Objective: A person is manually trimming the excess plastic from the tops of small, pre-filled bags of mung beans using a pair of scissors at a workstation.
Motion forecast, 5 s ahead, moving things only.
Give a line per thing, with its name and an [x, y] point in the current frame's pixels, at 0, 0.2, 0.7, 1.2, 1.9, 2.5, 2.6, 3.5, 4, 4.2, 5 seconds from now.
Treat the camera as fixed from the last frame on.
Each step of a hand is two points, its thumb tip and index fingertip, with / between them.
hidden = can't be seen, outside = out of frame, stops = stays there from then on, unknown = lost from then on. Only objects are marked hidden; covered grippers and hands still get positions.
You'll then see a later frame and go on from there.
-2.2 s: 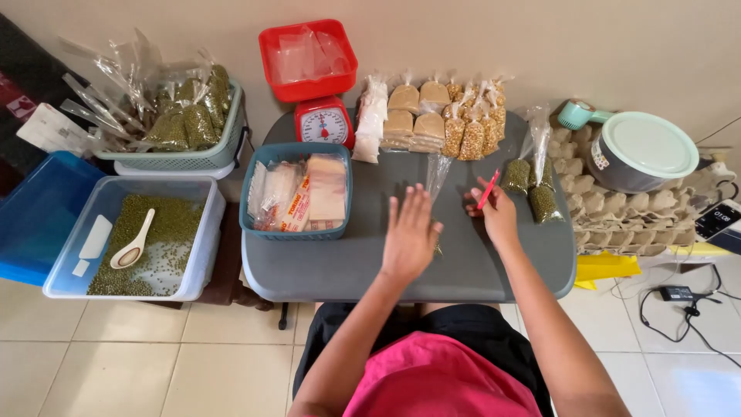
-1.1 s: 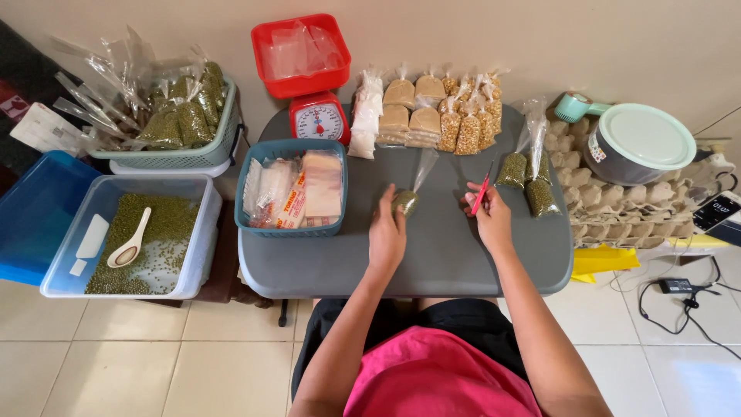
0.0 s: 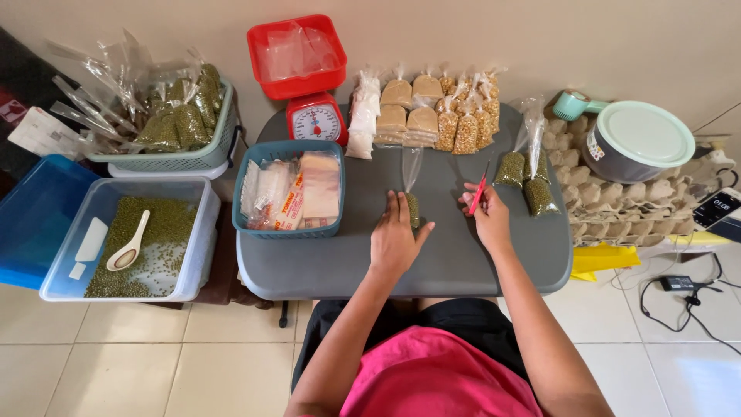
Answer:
red-handled scissors: [477, 195] [477, 194] [476, 195] [475, 195] [435, 189] [435, 142] [434, 139] [464, 195] [447, 191] [447, 191] [462, 177]
small bag of mung beans: [411, 211] [412, 213] [412, 216] [413, 220] stops
clear plastic offcut: hidden hidden hidden hidden hidden hidden hidden hidden hidden [417, 162] [328, 63]
left hand: [428, 222]/[401, 193] [436, 208]/[412, 178] [439, 208]/[413, 180] [403, 192]/[392, 182] [421, 202]/[407, 193] [424, 205]/[407, 194] [423, 204]/[406, 195] [407, 198]/[417, 179] [406, 193]/[419, 172] [405, 193]/[419, 172] [335, 91]/[331, 81]
right hand: [467, 193]/[467, 185] [466, 192]/[467, 185] [464, 193]/[466, 185] [461, 195]/[465, 188] [416, 197]/[426, 189] [413, 151]/[425, 146] [415, 146]/[426, 141] [468, 201]/[470, 202] [451, 200]/[453, 197] [453, 200]/[454, 197] [468, 193]/[469, 181]

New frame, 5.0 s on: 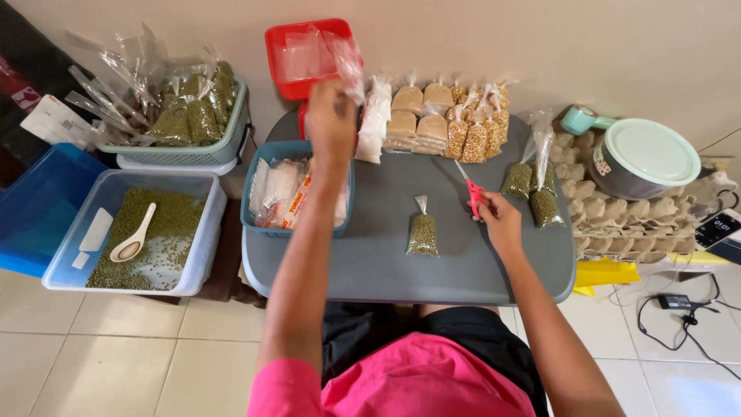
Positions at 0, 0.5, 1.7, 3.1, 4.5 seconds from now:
small bag of mung beans: [423, 234] [423, 234] [425, 233] [403, 220] [415, 219]
clear plastic offcut: [348, 70] [301, 49] hidden hidden hidden
left hand: [354, 98]/[350, 87] [301, 63]/[295, 72] [449, 253]/[422, 206] [414, 228]/[397, 202] [445, 232]/[428, 209]

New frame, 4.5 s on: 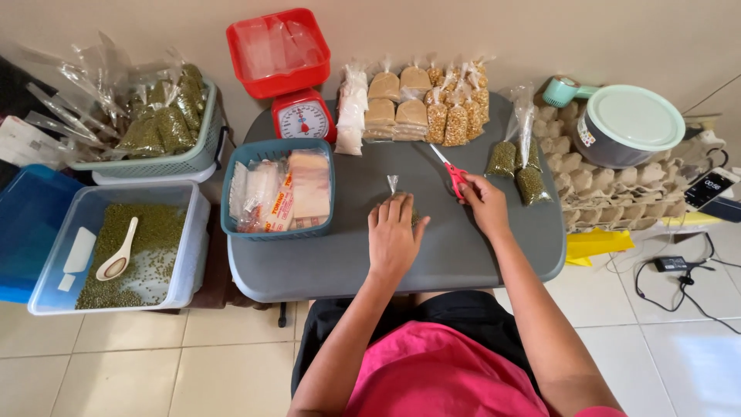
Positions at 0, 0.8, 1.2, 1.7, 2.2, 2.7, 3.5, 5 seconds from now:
small bag of mung beans: [399, 208] [407, 212] [401, 208] [395, 213] [366, 183] [73, 66] [109, 68] [142, 82]
left hand: [429, 220]/[410, 197] [423, 225]/[410, 192] [409, 213]/[374, 192] [411, 227]/[384, 196] [385, 200]/[357, 173] [99, 67]/[60, 51] [122, 73]/[89, 67] [260, 51]/[257, 15]

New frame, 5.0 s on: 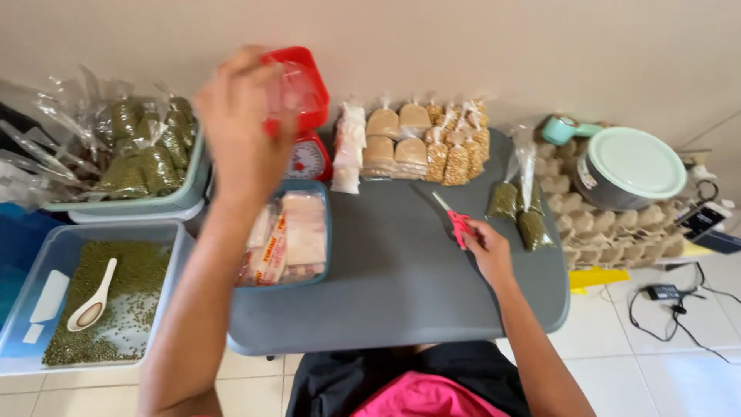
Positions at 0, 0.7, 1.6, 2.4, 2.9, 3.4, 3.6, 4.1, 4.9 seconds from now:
red-handled scissors: [455, 220] [454, 225] [471, 219] [468, 222] [471, 224] [471, 222] [472, 222] [473, 222] [452, 214]
small bag of mung beans: [502, 200] [511, 203] [428, 250] [420, 259] [424, 261] [418, 261] [418, 267] [420, 276] [425, 275]
left hand: [277, 101]/[279, 68] [522, 219]/[524, 205] [438, 261]/[436, 232] [458, 285]/[430, 243] [420, 251]/[404, 229] [430, 269]/[403, 229] [428, 261]/[419, 245] [429, 256]/[425, 246] [430, 250]/[430, 252]
right hand: [463, 236]/[464, 225] [490, 240]/[489, 244] [478, 236]/[477, 225] [476, 238]/[475, 226] [475, 238]/[474, 227] [477, 237]/[474, 226] [477, 237]/[474, 226] [478, 237]/[475, 226] [427, 228]/[439, 220]

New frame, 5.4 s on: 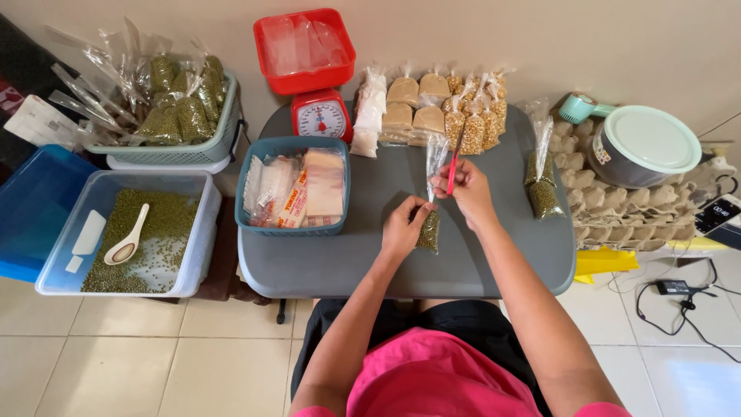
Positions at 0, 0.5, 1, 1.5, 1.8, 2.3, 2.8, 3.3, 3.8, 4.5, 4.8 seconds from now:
red-handled scissors: [453, 168] [486, 182] [480, 183] [479, 183] [480, 182] [479, 183] [477, 184] [478, 184] [476, 185] [440, 179] [454, 149]
small bag of mung beans: [427, 231] [427, 229] [427, 228] [425, 211] [412, 215] [417, 217] [422, 219] [426, 221] [425, 233] stops
left hand: [431, 205]/[434, 207] [455, 247]/[434, 208] [455, 241]/[436, 197] [431, 224]/[416, 197] [404, 221]/[400, 197] [441, 221]/[419, 192] [458, 229]/[432, 195] [421, 206]/[404, 190] [434, 220]/[424, 211] [427, 209]/[435, 205] [425, 207]/[434, 205]
right hand: [431, 179]/[443, 170] [486, 191]/[484, 182] [481, 195]/[480, 184] [481, 195]/[479, 184] [480, 195]/[480, 184] [481, 195]/[479, 184] [480, 196]/[479, 185] [479, 195]/[477, 185] [474, 194]/[476, 186] [423, 187]/[433, 178] [433, 157]/[447, 148]

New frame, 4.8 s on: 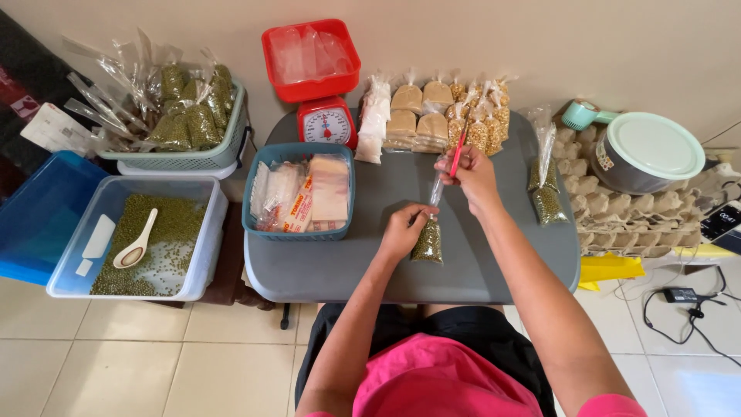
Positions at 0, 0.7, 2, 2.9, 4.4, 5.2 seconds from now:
red-handled scissors: [457, 154] [479, 204] [466, 199] [482, 182] stops
clear plastic offcut: hidden hidden [429, 159] [302, 45] hidden hidden
left hand: [428, 212]/[438, 210] [424, 199]/[437, 189] [428, 187]/[435, 179] [314, 58]/[305, 51] [450, 244]/[438, 211] [439, 248]/[425, 215]
right hand: [436, 162]/[450, 154] [487, 212]/[484, 208] [476, 207]/[471, 204] [488, 197]/[483, 191] stops

